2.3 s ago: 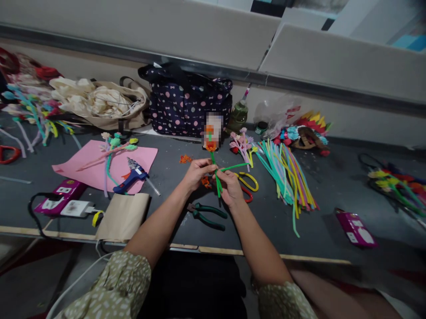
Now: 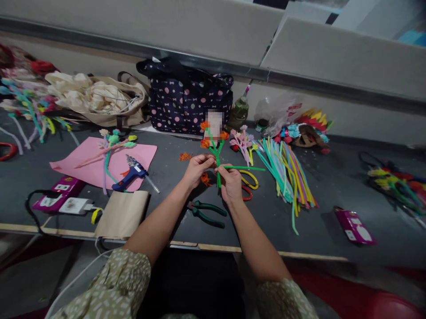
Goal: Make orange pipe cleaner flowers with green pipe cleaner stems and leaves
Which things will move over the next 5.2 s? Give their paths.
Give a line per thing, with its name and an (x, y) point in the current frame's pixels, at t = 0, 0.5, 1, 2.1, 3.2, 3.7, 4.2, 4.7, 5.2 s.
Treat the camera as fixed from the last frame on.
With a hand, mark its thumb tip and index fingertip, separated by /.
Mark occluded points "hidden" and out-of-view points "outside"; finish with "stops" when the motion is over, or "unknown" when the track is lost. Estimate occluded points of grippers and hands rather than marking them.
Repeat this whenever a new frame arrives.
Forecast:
orange pipe cleaner flower sprig with green stem: (217, 156) (215, 156) (216, 156) (189, 200) (164, 239) (162, 261) (170, 260) (179, 256) (174, 254)
left hand: (215, 160)/(215, 161) (217, 164)/(214, 162) (220, 164)/(216, 162) (184, 219)/(187, 200) (136, 261)/(148, 235) (165, 298)/(166, 280) (174, 292)/(174, 274) (180, 293)/(181, 265) (180, 281)/(177, 259)
right hand: (219, 167)/(221, 167) (218, 169)/(217, 170) (219, 168)/(218, 171) (194, 222)/(196, 218) (170, 270)/(174, 257) (178, 286)/(179, 271) (181, 283)/(184, 272) (191, 280)/(189, 271) (187, 281)/(183, 272)

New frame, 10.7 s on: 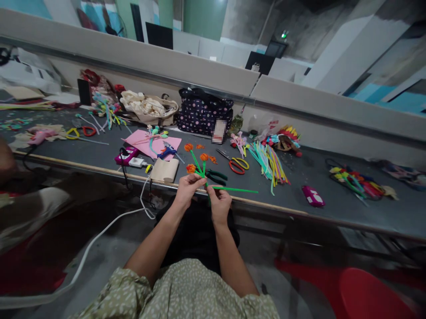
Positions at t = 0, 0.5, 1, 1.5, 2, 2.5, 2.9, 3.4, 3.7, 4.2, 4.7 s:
left hand: (206, 181)/(204, 181) (208, 182)/(204, 180) (208, 180)/(205, 179) (208, 180)/(205, 181) (207, 180)/(204, 181) (205, 180)/(203, 180) (210, 183)/(207, 181) (210, 182)/(207, 181) (214, 176)/(211, 176) stops

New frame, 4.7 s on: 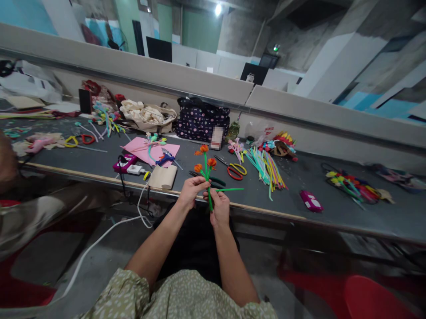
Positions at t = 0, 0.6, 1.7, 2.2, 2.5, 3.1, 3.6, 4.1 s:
orange pipe cleaner flower sprig with green stem: (207, 178) (215, 173) (212, 177) (210, 177) (209, 179) (208, 180) (206, 178) (209, 180)
left hand: (210, 185)/(208, 183) (217, 179)/(215, 178) (214, 182)/(213, 181) (212, 183)/(209, 181) stops

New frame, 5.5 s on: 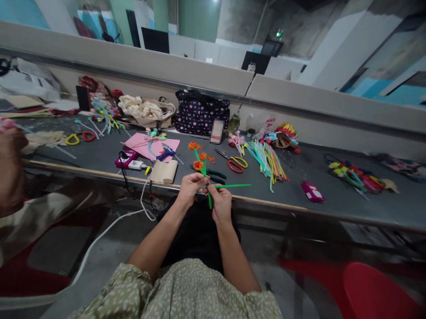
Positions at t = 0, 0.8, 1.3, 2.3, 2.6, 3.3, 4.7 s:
orange pipe cleaner flower sprig with green stem: (204, 175) (205, 176) (204, 176) (202, 181) (202, 184) (199, 182) (205, 180)
left hand: (208, 180)/(206, 181) (210, 182)/(206, 180) (207, 180)/(206, 178) (204, 183)/(202, 180) (204, 184)/(202, 185) (201, 180)/(197, 181) (207, 186)/(206, 185)
right hand: (210, 185)/(210, 187) (210, 188)/(209, 190) (207, 191)/(206, 192) (205, 195)/(202, 189) (218, 188)/(215, 185) (203, 198)/(205, 191) (211, 190)/(209, 191)

